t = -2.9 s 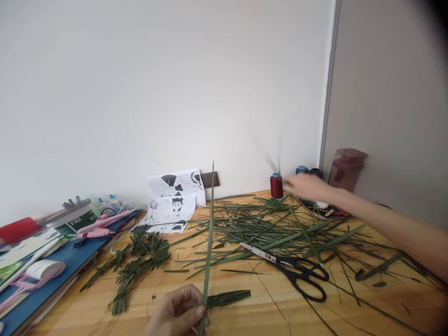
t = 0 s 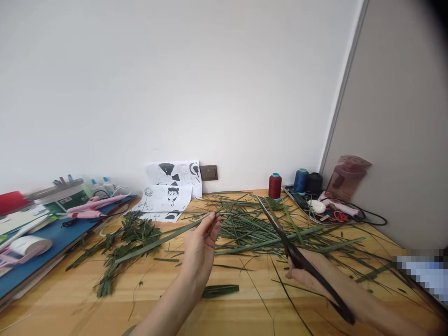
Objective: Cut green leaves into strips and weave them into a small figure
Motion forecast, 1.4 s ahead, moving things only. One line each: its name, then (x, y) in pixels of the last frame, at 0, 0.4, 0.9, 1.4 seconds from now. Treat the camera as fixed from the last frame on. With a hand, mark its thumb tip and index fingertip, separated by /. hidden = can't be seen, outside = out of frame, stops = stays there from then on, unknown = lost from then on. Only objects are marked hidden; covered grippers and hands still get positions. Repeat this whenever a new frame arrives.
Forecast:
long green leaf: (167, 239) (190, 244) (195, 231) (226, 218)
black-handled scissors: (292, 250) (271, 251) (278, 248) (272, 233)
left hand: (212, 215)/(214, 212) (231, 229)/(231, 226) (239, 230)/(237, 228) (259, 250)/(254, 243)
right hand: (289, 268)/(297, 275) (266, 266)/(281, 274) (267, 260)/(285, 274) (265, 259)/(271, 268)

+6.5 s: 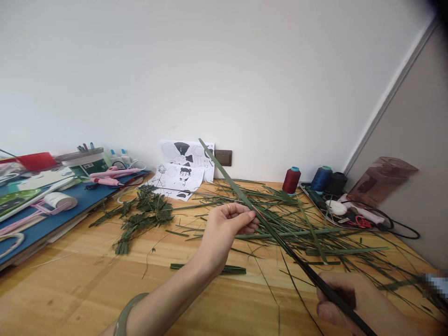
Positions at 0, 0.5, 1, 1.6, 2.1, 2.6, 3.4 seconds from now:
long green leaf: (246, 202) (257, 213) (246, 206) (260, 218) (261, 221) (266, 228) (272, 233)
left hand: (257, 211)/(256, 217) (265, 221)/(265, 227) (250, 204)/(244, 211) (258, 211)/(257, 219) (260, 216)/(259, 223) (265, 222)/(264, 230) (258, 214)/(257, 219)
right hand: (319, 311)/(335, 315) (310, 305)/(323, 319) (313, 293)/(331, 307) (310, 305)/(321, 318) (308, 302)/(329, 322) (311, 301)/(326, 321) (310, 304)/(326, 326)

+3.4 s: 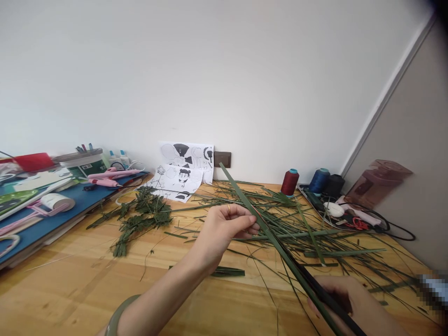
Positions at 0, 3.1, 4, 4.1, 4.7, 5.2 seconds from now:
long green leaf: (270, 235) (276, 247) (281, 256) (281, 256) (283, 256) (286, 281)
black-handled scissors: (308, 277) (308, 280) (309, 281) (309, 281) (301, 270) (312, 239)
left hand: (256, 216)/(255, 221) (252, 212)/(250, 217) (259, 221)/(256, 227) (260, 221)/(258, 228) (237, 197)/(237, 198) (252, 221)/(261, 224)
right hand: (308, 306)/(323, 328) (304, 303)/(310, 319) (299, 294)/(313, 321) (298, 295)/(316, 324) (299, 292)/(323, 306) (306, 263)/(325, 279)

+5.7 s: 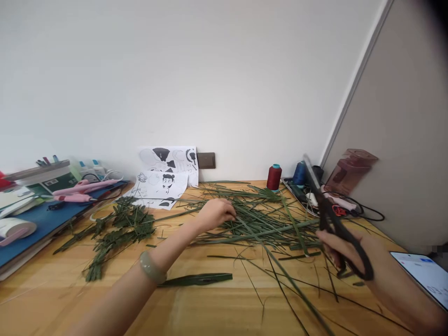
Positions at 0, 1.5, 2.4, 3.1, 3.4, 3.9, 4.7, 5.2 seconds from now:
long green leaf: (281, 268) (243, 217) (253, 229) (257, 223) (254, 226) (251, 225) (248, 237) (249, 235)
black-handled scissors: (326, 211) (274, 210) (262, 203) stops
left hand: (236, 219)/(235, 220) (250, 229)/(243, 235) (251, 225)/(262, 235) (254, 235)/(251, 239) (257, 233)/(255, 231) (256, 232)/(249, 231) (250, 226)/(246, 230) (237, 217)/(235, 221)
right hand: (315, 231)/(332, 252) (275, 218)/(278, 220) (254, 219)/(242, 226) (263, 204)/(261, 204) (261, 209)/(255, 209) (258, 212)/(253, 211) (252, 223)/(250, 226) (259, 209)/(255, 217)

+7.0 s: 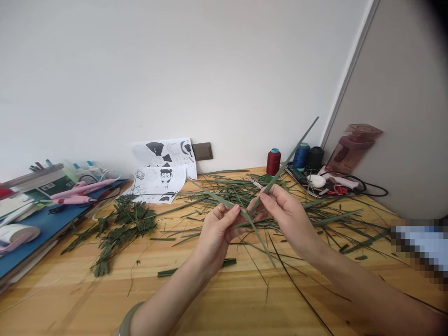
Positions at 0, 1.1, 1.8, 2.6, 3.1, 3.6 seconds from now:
long green leaf: (247, 216) (239, 217) (249, 221) (260, 221) (261, 204) (245, 214)
left hand: (241, 207)/(240, 209) (226, 199)/(221, 200) (241, 208)/(236, 206) (270, 243)/(263, 234) (257, 224)/(250, 218) (254, 222)/(243, 218)
right hand: (259, 194)/(256, 199) (250, 205)/(252, 208) (249, 215)/(257, 212) (255, 203)/(260, 201) (272, 184)/(265, 177) (270, 186)/(262, 196)

